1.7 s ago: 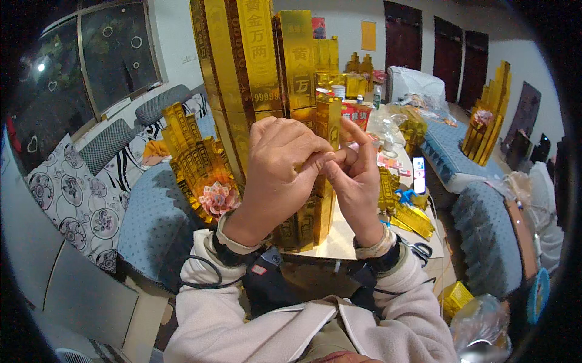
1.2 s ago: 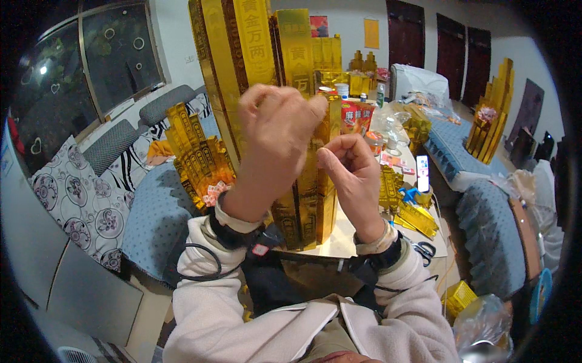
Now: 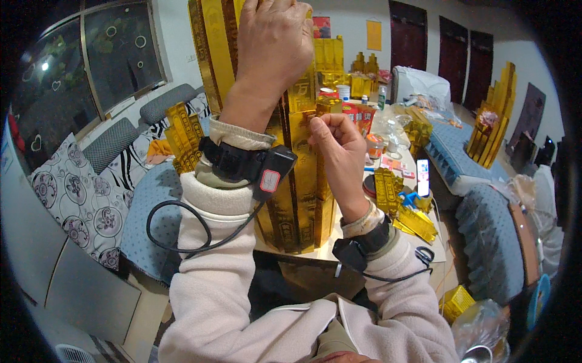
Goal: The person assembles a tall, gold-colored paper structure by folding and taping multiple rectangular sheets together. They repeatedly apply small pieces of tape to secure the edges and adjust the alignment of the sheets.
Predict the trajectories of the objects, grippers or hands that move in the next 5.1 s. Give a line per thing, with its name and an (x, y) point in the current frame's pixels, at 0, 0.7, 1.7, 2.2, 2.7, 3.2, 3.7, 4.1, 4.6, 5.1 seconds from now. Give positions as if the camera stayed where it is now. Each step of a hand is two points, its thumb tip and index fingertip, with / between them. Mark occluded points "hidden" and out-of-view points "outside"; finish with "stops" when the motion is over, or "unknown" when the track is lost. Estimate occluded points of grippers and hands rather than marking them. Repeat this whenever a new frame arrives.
tall gold paper structure: (284, 123) (279, 126) (284, 128) (284, 126) (283, 125) (282, 125) (293, 130) (297, 151) (328, 182) (318, 184)
left hand: (307, 18)/(307, 8) (300, 17)/(307, 6) (307, 12)/(312, 5) (304, 15)/(313, 6) (308, 16)/(312, 6) (309, 18)/(312, 6) (322, 38)/(330, 24) (316, 70)/(349, 54) (355, 131)/(376, 125) (354, 131)/(370, 126)
right hand: (315, 121)/(315, 123) (311, 116)/(311, 120) (311, 114)/(309, 120) (312, 111)/(310, 116) (308, 107)/(310, 119) (305, 116)/(313, 136) (344, 162)/(345, 166) (355, 186)/(356, 185) (386, 263)/(385, 265) (372, 264)/(367, 269)

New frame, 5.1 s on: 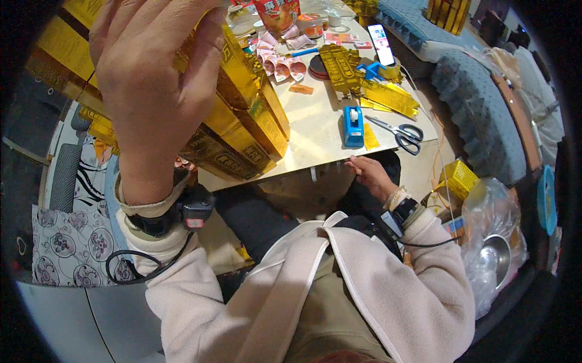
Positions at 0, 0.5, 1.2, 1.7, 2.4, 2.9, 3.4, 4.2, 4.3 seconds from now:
tall gold paper structure: (218, 100) (208, 111) (210, 102) (140, 70) (140, 70) (140, 70) (140, 70) (145, 60) (145, 61)
left hand: (207, 6)/outside (184, 24)/(200, 7) (175, 61)/(195, 30) (301, 153)/(287, 126) (248, 144)/(249, 125) (215, 141)/(217, 115) (169, 119)/(166, 84) unknown
right hand: (352, 157)/(349, 163) (352, 156)/(348, 161) (336, 139)/(330, 138) (297, 146)/(295, 143) (255, 127)/(251, 123) (230, 116)/(223, 85) (207, 106)/(214, 93) (158, 34)/(164, 18) (157, 35)/(163, 19)

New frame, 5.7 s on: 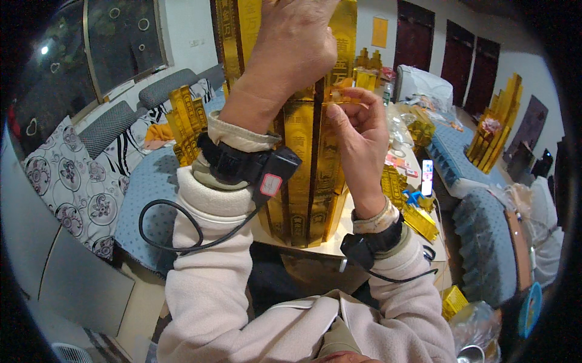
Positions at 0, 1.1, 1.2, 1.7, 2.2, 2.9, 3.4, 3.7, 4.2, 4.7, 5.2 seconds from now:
tall gold paper structure: (296, 118) (304, 117) (304, 118) (302, 117) (300, 120) (301, 121) (299, 120) (301, 120) (311, 125) (317, 139) (311, 138)
left hand: (321, 27)/outside (326, 26)/outside (325, 26)/outside (325, 26)/outside (324, 26)/outside (323, 25)/outside (321, 23)/outside (324, 26)/outside (335, 46)/(362, 14) (333, 98)/(365, 90) (328, 98)/(353, 90)
right hand: (332, 106)/(341, 95) (335, 94)/(347, 102) (334, 93)/(346, 102) (341, 111)/(353, 116) (340, 102)/(355, 99) (338, 118)/(336, 102) (350, 137)/(336, 102) (351, 166)/(340, 142) (375, 188)/(377, 171) (364, 203)/(368, 188) (375, 215)/(379, 203)

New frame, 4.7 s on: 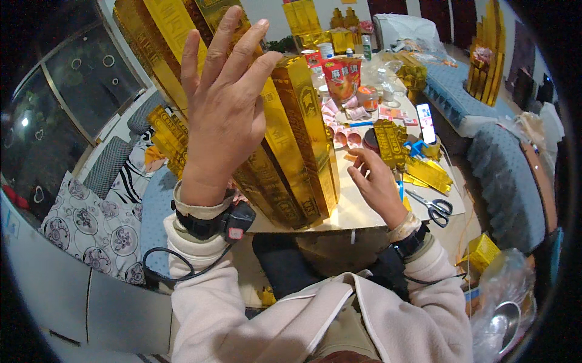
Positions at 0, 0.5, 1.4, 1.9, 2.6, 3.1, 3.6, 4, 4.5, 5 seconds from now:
tall gold paper structure: (266, 123) (262, 123) (252, 111) (236, 104) (240, 103) (237, 101) (236, 97) (269, 128) stops
left hand: (251, 79)/(284, 55) (250, 80)/(274, 60) (238, 120)/(234, 94) (255, 116)/(243, 90) (264, 116)/(249, 90) (260, 116)/(244, 84) (253, 119)/(242, 87) (297, 176)/(311, 157) (322, 196)/(333, 188) (292, 153)/(306, 133)
right hand: (352, 171)/(353, 153) (370, 180)/(372, 166) (279, 105)/(288, 77) (266, 97)/(279, 70) (267, 92)/(277, 73) (275, 79)/(286, 77) (283, 88)/(295, 86) (389, 204)/(389, 202) (379, 228)/(377, 235) (369, 202)/(369, 206)

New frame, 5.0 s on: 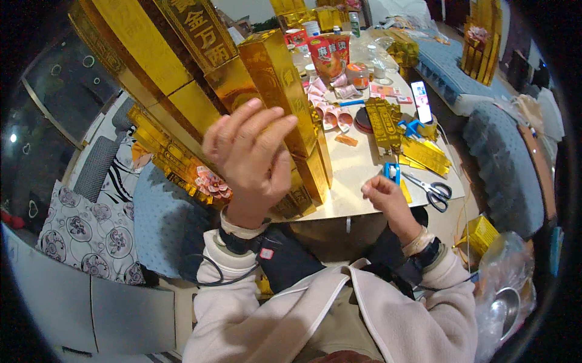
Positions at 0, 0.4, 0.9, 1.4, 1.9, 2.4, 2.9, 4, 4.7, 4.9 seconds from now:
tall gold paper structure: (218, 100) (218, 100) (221, 105) (214, 119) (220, 123) (216, 127) (219, 126) (226, 135) stops
left hand: (275, 144)/(289, 121) (279, 131)/(294, 100) (284, 170)/(297, 149) (263, 162)/(273, 139) (257, 92)/(258, 45) (256, 92)/(263, 45) (259, 93)/(266, 44) (258, 95)/(264, 39) (257, 98)/(259, 40) (258, 100)/(262, 40)
right hand: (364, 188)/(364, 193) (335, 151)/(337, 137) (317, 171)/(323, 148) (305, 178)/(324, 149) (288, 173)/(313, 142) (289, 173)/(313, 142) (291, 174)/(318, 144) (315, 166)/(314, 164) (309, 162)/(309, 166) (307, 159)/(308, 167)

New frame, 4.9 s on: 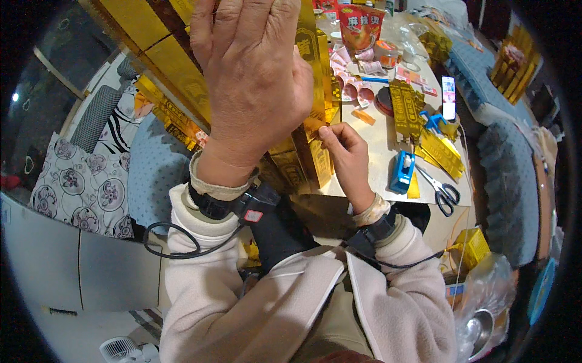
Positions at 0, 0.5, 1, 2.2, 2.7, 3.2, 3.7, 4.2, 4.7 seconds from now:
tall gold paper structure: (236, 91) (239, 90) (274, 75) (281, 108) (261, 113) (238, 102) (233, 96) (233, 93) (242, 78)
left hand: (279, 51)/outside (278, 49)/outside (288, 44)/outside (243, 44)/outside (267, 42)/outside (280, 53)/outside (292, 50)/outside (293, 53)/outside (285, 54)/outside
right hand: (322, 130)/(321, 138) (322, 128)/(323, 146) (322, 171)/(328, 179) (405, 181)/(404, 181) (367, 200)/(366, 205) (353, 177)/(352, 179) (323, 142)/(319, 145) (318, 137)/(317, 146) (314, 135)/(317, 153)

